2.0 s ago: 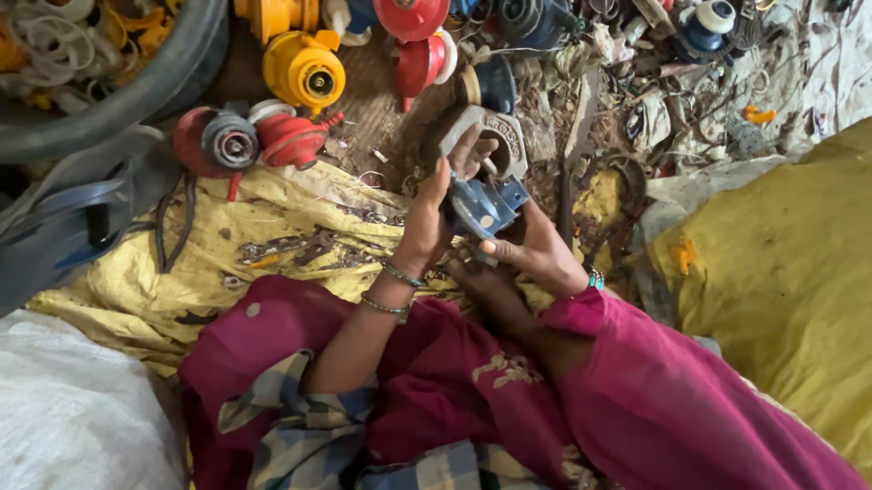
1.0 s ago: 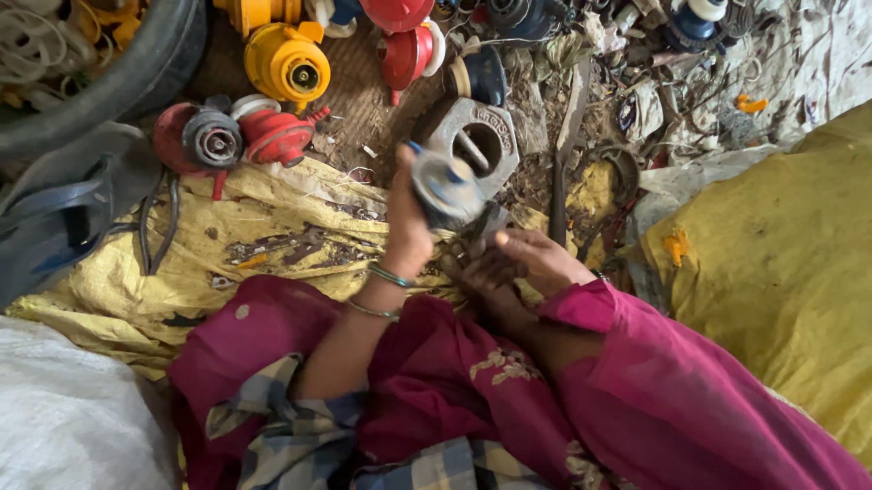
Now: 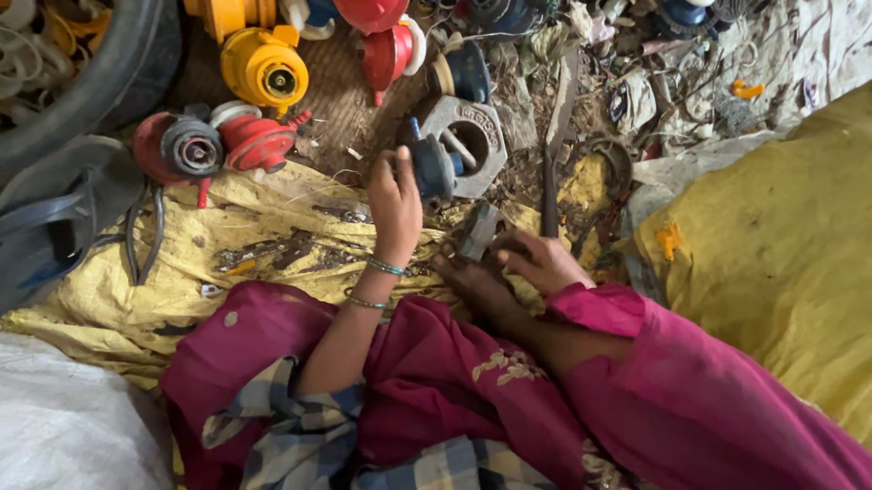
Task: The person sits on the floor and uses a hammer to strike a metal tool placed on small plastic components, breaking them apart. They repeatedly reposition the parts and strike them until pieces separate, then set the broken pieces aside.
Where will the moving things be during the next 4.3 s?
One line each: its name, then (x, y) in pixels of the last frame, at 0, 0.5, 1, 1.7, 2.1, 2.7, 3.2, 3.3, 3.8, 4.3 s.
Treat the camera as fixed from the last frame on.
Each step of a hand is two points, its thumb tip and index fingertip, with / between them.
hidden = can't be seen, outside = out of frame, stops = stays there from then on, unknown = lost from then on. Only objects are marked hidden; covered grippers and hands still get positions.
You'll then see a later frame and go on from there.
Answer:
dark blue gas regulator: (432, 165) (448, 174) (444, 169) (452, 165) (452, 165) (452, 164) (454, 166) (455, 165) (458, 169) (461, 168)
hammer with wooden handle: (478, 231) (477, 230) (519, 203) (667, 208) (660, 146) (779, 151) (686, 146) (862, 175) (749, 168) (594, 151)
left hand: (404, 151)/(407, 167) (428, 158)/(417, 174) (418, 151)/(415, 164) (426, 148)/(418, 161) (428, 145)/(419, 160) (430, 146)/(421, 159) (431, 148)/(422, 162) (430, 148)/(421, 164) (434, 149)/(424, 164) (436, 146)/(427, 160)
right hand: (504, 258)/(499, 243) (510, 274)/(524, 245) (449, 278)/(441, 250) (443, 278)/(440, 250) (448, 277)/(439, 249) (443, 280)/(438, 251) (451, 273)/(439, 250) stops

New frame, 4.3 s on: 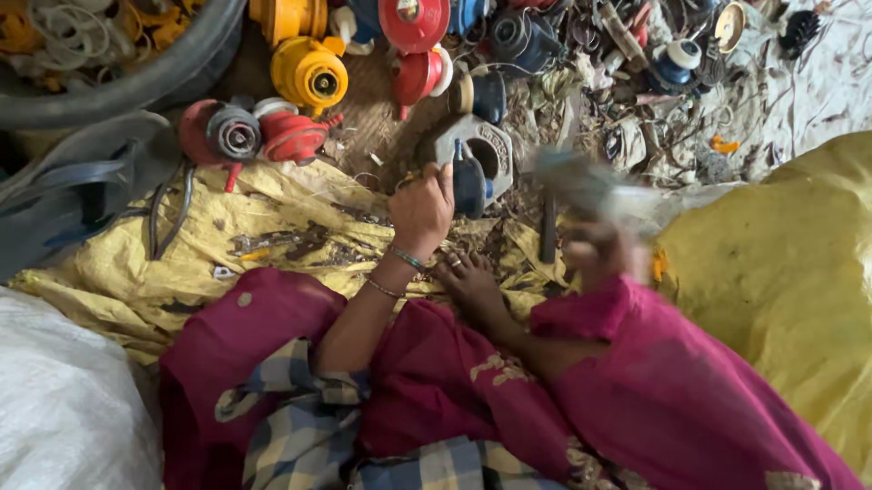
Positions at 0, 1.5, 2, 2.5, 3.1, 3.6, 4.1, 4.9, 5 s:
dark blue gas regulator: (469, 186) (465, 182) (461, 175) (450, 172) (468, 168) (460, 162) (447, 185) (456, 185) (456, 185)
hammer with wooden handle: (589, 184) (690, 250) (644, 185) (492, 204) (501, 206) (499, 209) (495, 206) (668, 205) (765, 231)
left hand: (448, 164)/(437, 177) (451, 175)/(435, 183) (441, 172)/(434, 179) (421, 169)/(420, 170) (459, 170)/(431, 182) (432, 166)/(427, 174) (422, 173)/(423, 181) (434, 162)/(427, 163) (434, 160)/(429, 163)

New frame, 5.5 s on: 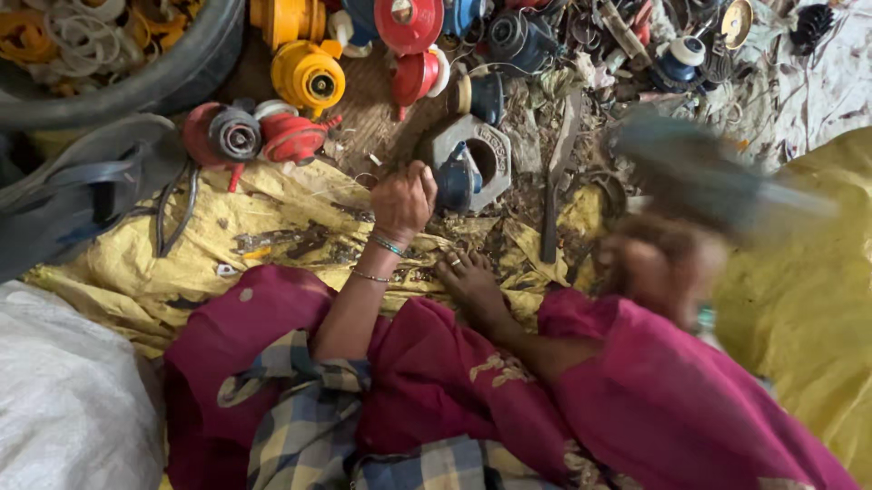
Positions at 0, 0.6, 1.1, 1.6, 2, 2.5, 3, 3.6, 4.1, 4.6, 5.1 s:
hammer with wooden handle: (708, 177) (778, 186) (619, 157) (534, 169) (745, 241) outside (870, 161) (853, 165) (604, 158) (520, 185) (645, 212)
left hand: (432, 158)/(426, 162) (438, 159)/(431, 165) (435, 154)/(425, 161) (433, 154)/(424, 161) (435, 154)/(426, 165) (437, 152)/(427, 161) (444, 155)/(434, 166) stops
right hand: (450, 288)/(437, 256) (446, 287)/(439, 262) (449, 281)/(452, 248) (440, 282)/(433, 251) (454, 280)/(442, 255) (437, 285)/(431, 257) (446, 279)/(435, 254) (446, 280)/(436, 253) (429, 286)/(436, 252) (432, 283)/(426, 256) (457, 280)/(445, 253)

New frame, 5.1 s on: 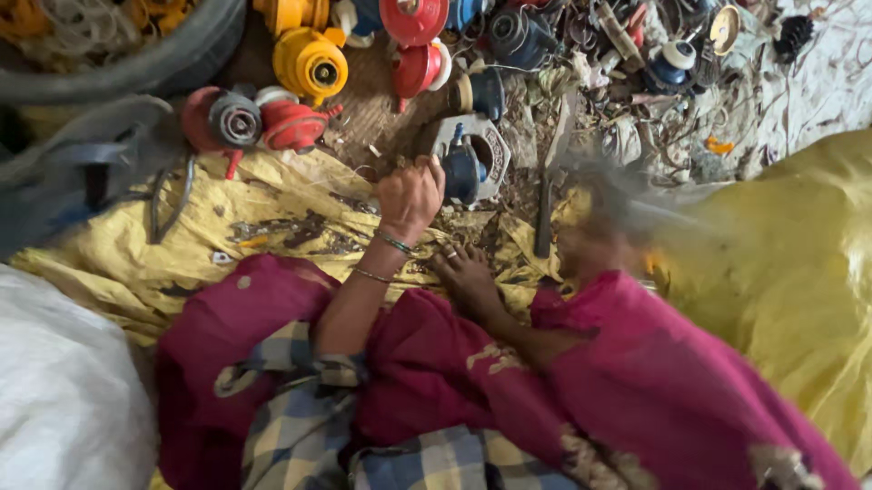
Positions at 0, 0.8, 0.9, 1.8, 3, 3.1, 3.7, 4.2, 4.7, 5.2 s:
dark blue gas regulator: (461, 170) (457, 165) (454, 166) (435, 193) (412, 170) (409, 169) (442, 175) (440, 170) (446, 169) (447, 169)
hammer with wooden handle: (634, 211) (501, 203) (490, 208) (498, 210) (499, 210) (498, 211) (500, 210) (520, 197) (485, 170) (634, 205)
left hand: (442, 149)/(429, 170) (456, 194)/(438, 160) (455, 193)/(438, 160) (416, 143)/(417, 171) (386, 129)/(394, 166) (381, 126)/(387, 164) (428, 156)/(412, 160) (412, 136)/(411, 159) (420, 130)/(416, 154) (421, 127)/(417, 153)
right hand: (450, 274)/(439, 247) (508, 258)/(524, 247) (507, 259)/(524, 242) (503, 252)/(523, 235) (432, 275)/(421, 251) (431, 277)/(419, 253) (434, 296)/(426, 260) (436, 275)/(426, 251) (438, 271)/(430, 245) (458, 259)/(462, 230)

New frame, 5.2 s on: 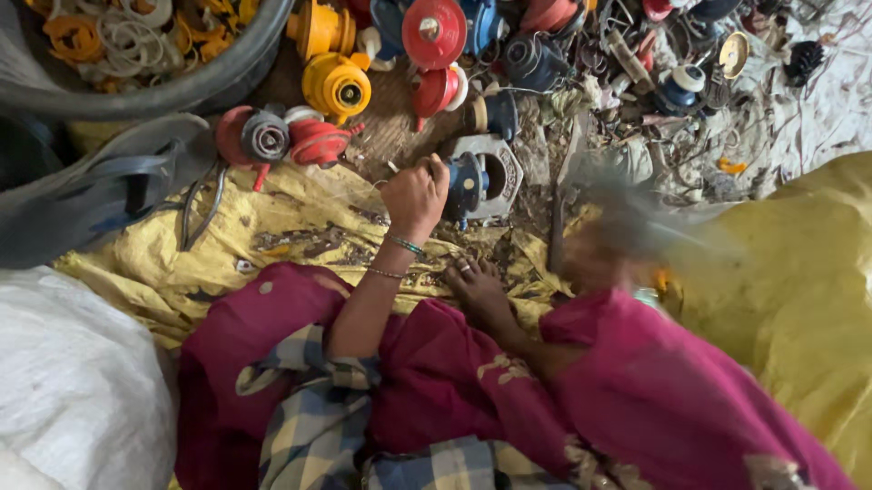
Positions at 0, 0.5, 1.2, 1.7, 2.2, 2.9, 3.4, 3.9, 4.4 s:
dark blue gas regulator: (463, 186) (461, 183) (463, 184) (460, 178) (457, 182) (432, 173) (454, 191) (422, 169) (459, 192)
hammer with wooden handle: (647, 225) (846, 259) (850, 267) (861, 247) (559, 182) (510, 209) stops
left hand: (439, 146)/(434, 172) (435, 146)/(428, 171) (437, 148)/(433, 171) (435, 144)/(430, 169) (433, 141)/(426, 163) (400, 131)/(404, 154) (435, 169)/(428, 174) (385, 147)/(400, 158) (437, 174)/(434, 178)
right hand: (472, 275)/(476, 246) (437, 295)/(438, 265) (449, 289)/(450, 261) (446, 290)/(440, 265) (554, 249)/(568, 240) (523, 264)/(540, 241) (451, 292)/(443, 271) (450, 300)/(443, 277) (450, 295)/(442, 279)

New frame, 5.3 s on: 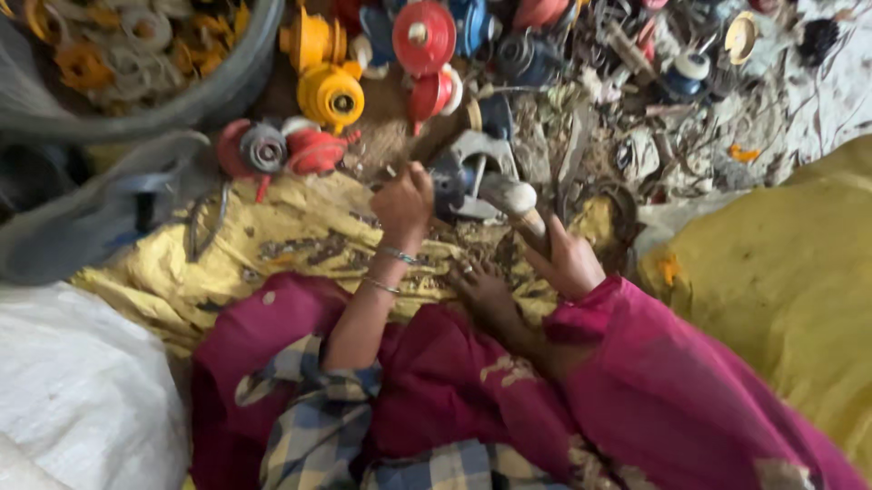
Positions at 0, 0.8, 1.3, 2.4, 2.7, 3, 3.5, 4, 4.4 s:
hammer with wooden handle: (507, 193) (592, 143) (744, 200) (833, 258) (602, 164) (851, 273) outside (640, 138) (512, 169)
right hand: (445, 296)/(442, 264) (541, 241)/(550, 216) (449, 295)/(450, 265) (460, 288)/(459, 259) (456, 290)/(462, 255) (454, 289)/(455, 257) (446, 289)/(443, 263) (447, 293)/(455, 258) (518, 232)/(536, 220)

